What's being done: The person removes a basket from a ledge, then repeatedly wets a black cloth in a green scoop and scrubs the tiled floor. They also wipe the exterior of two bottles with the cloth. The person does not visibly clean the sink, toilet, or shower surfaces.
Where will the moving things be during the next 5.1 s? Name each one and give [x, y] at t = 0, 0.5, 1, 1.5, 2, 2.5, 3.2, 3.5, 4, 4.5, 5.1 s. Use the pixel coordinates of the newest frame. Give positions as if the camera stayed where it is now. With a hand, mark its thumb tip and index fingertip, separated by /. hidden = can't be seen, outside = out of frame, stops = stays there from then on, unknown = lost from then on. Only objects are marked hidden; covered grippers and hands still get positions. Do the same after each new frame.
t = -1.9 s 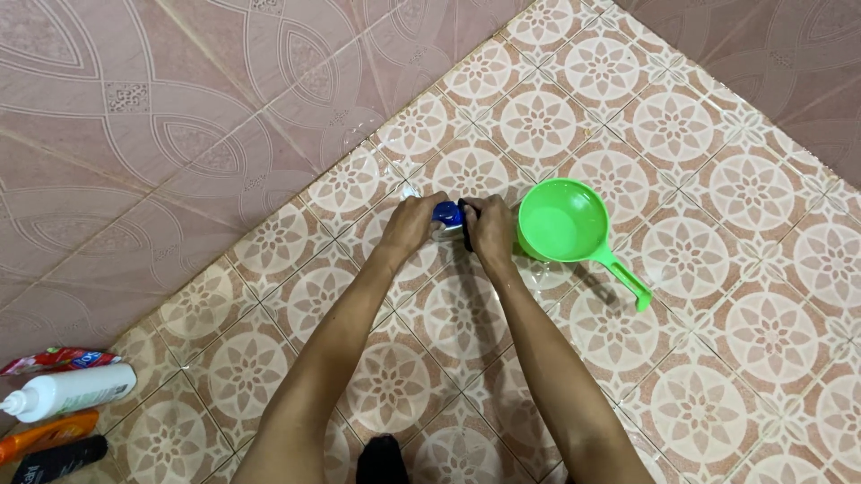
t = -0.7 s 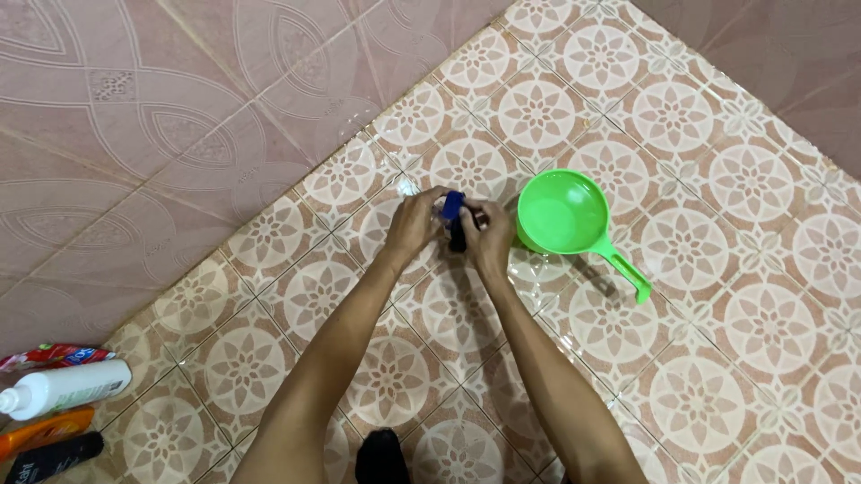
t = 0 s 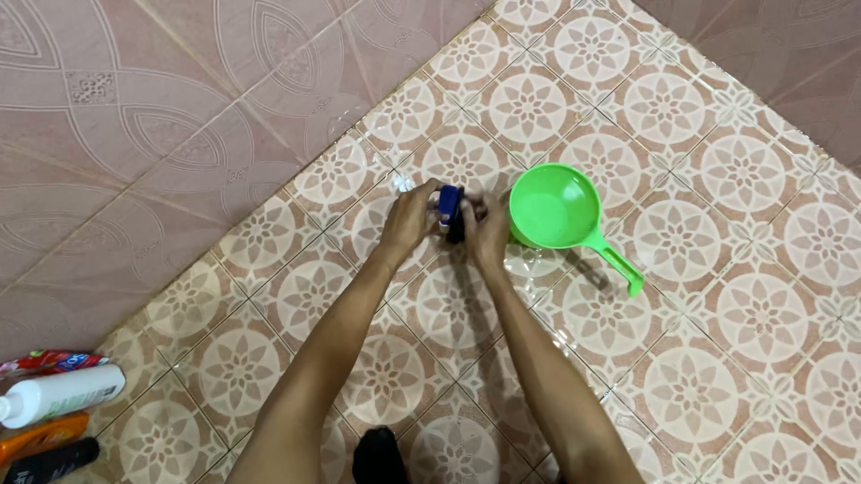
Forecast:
black cloth: [457, 223] [456, 228] [454, 235] [457, 227] [459, 222] [467, 221] [464, 231] [458, 240] [465, 241] [465, 240] [460, 227]
left hand: [436, 219]/[449, 194] [435, 215]/[445, 189] [435, 215]/[447, 184] [440, 216]/[445, 199] [438, 212]/[447, 186] [436, 212]/[449, 191] [451, 229]/[451, 211] [448, 225]/[440, 215] [448, 226]/[441, 218] [448, 225]/[444, 206] [446, 226]/[447, 212]
right hand: [463, 201]/[467, 199] [458, 210]/[462, 209] [457, 219]/[461, 215] [453, 210]/[457, 200] [463, 203]/[467, 200] [471, 205]/[470, 194] [467, 210]/[472, 205] [458, 225]/[461, 219] [466, 217]/[471, 214] [464, 221]/[467, 216] [479, 200]/[480, 197]

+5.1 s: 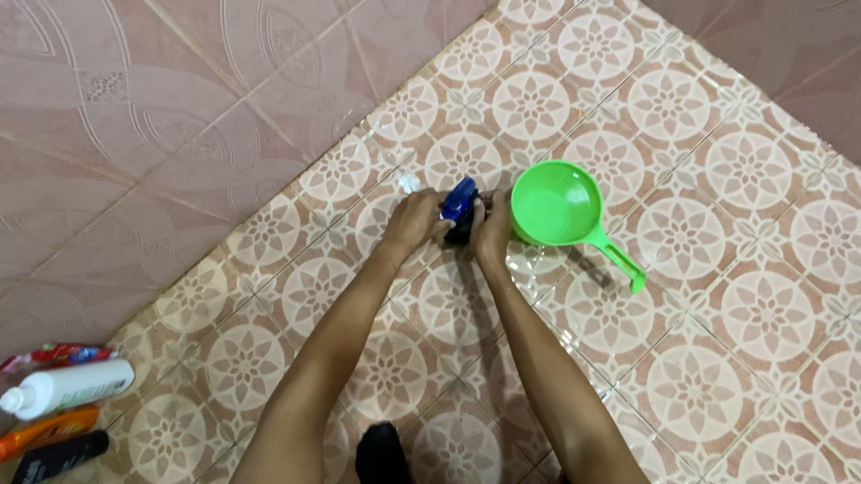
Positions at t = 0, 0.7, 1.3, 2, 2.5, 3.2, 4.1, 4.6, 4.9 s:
black cloth: [461, 226] [462, 226] [462, 218] [461, 238] [458, 235] [454, 227] [446, 248] [450, 240] [449, 239]
left hand: [447, 224]/[448, 211] [446, 226]/[450, 205] [443, 226]/[446, 201] [430, 227]/[433, 208] stops
right hand: [480, 199]/[481, 196] [469, 210]/[473, 206] [468, 201]/[469, 196] [463, 209]/[458, 205] [463, 210]/[463, 203] [461, 217]/[465, 199] [447, 240]/[451, 224] [452, 233]/[457, 214] [450, 237]/[456, 214]

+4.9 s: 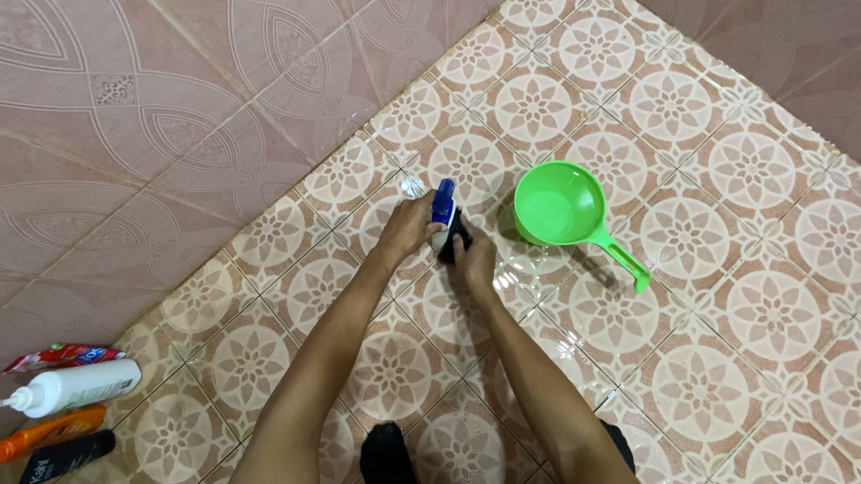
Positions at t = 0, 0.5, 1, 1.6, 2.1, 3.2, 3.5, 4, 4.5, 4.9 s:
left hand: [439, 227]/[440, 202] [436, 227]/[440, 205] [440, 227]/[434, 195] [436, 234]/[436, 200] [439, 232]/[437, 197] [452, 224]/[445, 205] [443, 226]/[447, 204] [437, 224]/[430, 208] [427, 220]/[427, 217] [431, 227]/[424, 222]

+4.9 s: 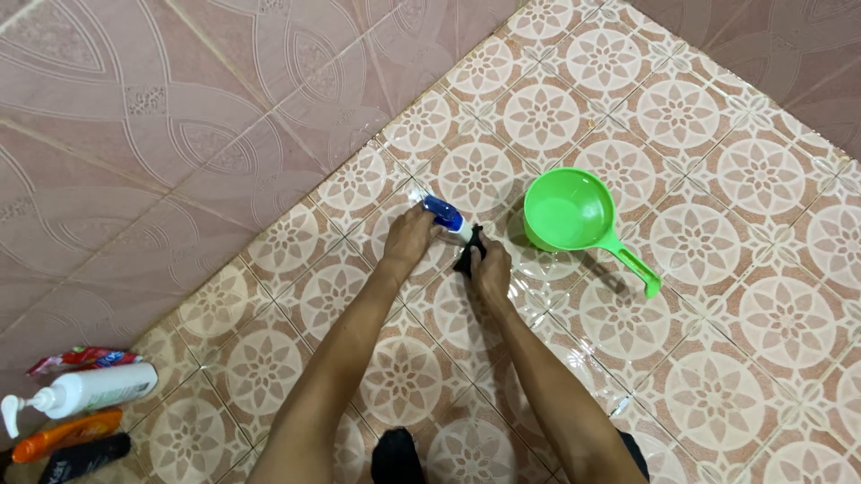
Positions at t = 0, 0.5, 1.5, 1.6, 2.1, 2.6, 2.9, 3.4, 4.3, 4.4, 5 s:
black cloth: [470, 251] [467, 240] [461, 238] [462, 237] [463, 251] [466, 239] [453, 261] [461, 245] stops
left hand: [442, 232]/[435, 227] [437, 231]/[438, 223] [447, 234]/[435, 240] [445, 234]/[433, 239] [456, 243]/[456, 222] [447, 239]/[458, 220] [443, 238]/[452, 209] [442, 238]/[449, 209] [448, 223]/[442, 203] [451, 226]/[440, 206] [445, 210]/[430, 213]
right hand: [474, 247]/[480, 230] [470, 234]/[473, 214] [467, 237]/[472, 213] [468, 238]/[473, 213] [464, 248]/[469, 232] [468, 241]/[472, 221] [457, 258]/[459, 246] [467, 238]/[469, 217] [470, 237]/[474, 213] [464, 242]/[469, 218] [470, 241]/[475, 221]

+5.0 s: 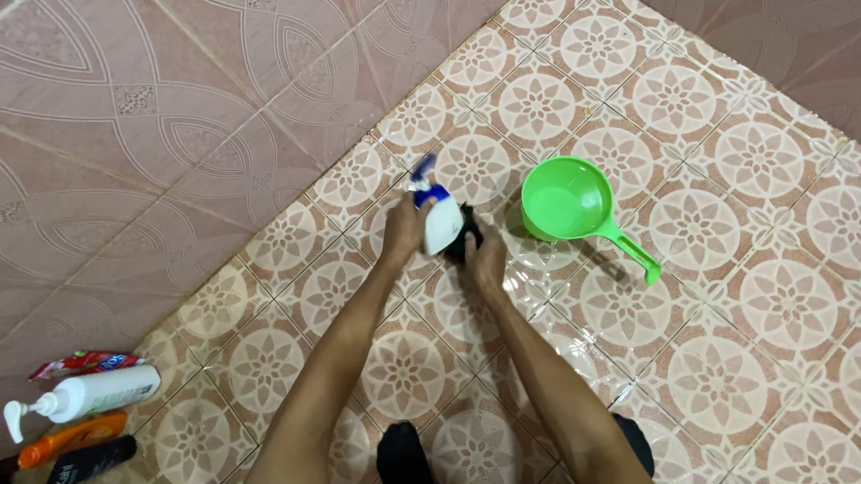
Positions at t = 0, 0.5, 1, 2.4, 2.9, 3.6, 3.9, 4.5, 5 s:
white pump bottle with blue top: [439, 216] [403, 181] [407, 177] [437, 196] [416, 190] [417, 193] [425, 197] [425, 216] [436, 228]
black cloth: [463, 235] [437, 226] [431, 227] [480, 207] [446, 228] [442, 233] [449, 223] [440, 226] [463, 224]
left hand: [443, 205]/[428, 209] [398, 176]/[374, 180] [398, 173]/[377, 178] [444, 194]/[399, 186] [421, 172]/[403, 168] [424, 180]/[415, 172] [427, 172]/[418, 166] [426, 187]/[430, 181] [451, 225]/[445, 203]
right hand: [468, 236]/[474, 216] [436, 227]/[439, 206] [432, 232]/[428, 214] [479, 201]/[488, 186] [448, 223]/[448, 203] [441, 237]/[438, 216] [448, 228]/[447, 205] [447, 222]/[446, 206] [466, 214]/[464, 195]

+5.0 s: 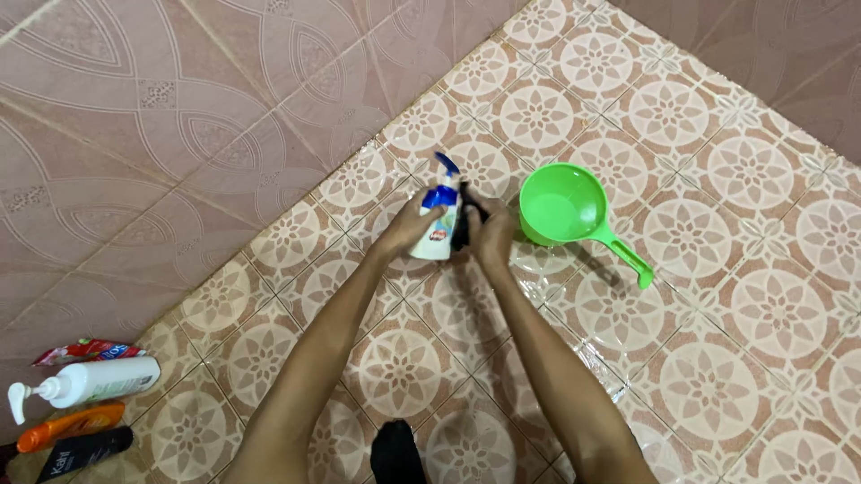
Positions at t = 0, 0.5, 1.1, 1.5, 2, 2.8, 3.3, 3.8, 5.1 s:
white pump bottle with blue top: [437, 222] [440, 223] [409, 212] [422, 212] [397, 219] [420, 206] [424, 205] [425, 205] [426, 229]
black cloth: [464, 219] [477, 208] [471, 206] [467, 215] [472, 239] [469, 244] [458, 249] [462, 244] [455, 237]
left hand: [452, 219]/[446, 198] [454, 239]/[451, 204] [421, 243]/[425, 193] [432, 244]/[441, 195] [410, 246]/[423, 214] [442, 221]/[428, 197] [444, 222]/[433, 199] [444, 219]/[431, 197] [420, 246]/[420, 217]
right hand: [466, 210]/[465, 191] [473, 202]/[483, 187] [470, 201]/[465, 183] [464, 218]/[469, 207] [471, 237]/[468, 224] [459, 241]/[455, 233] [458, 257]/[457, 246] [458, 247]/[455, 240] [453, 239]/[455, 232]

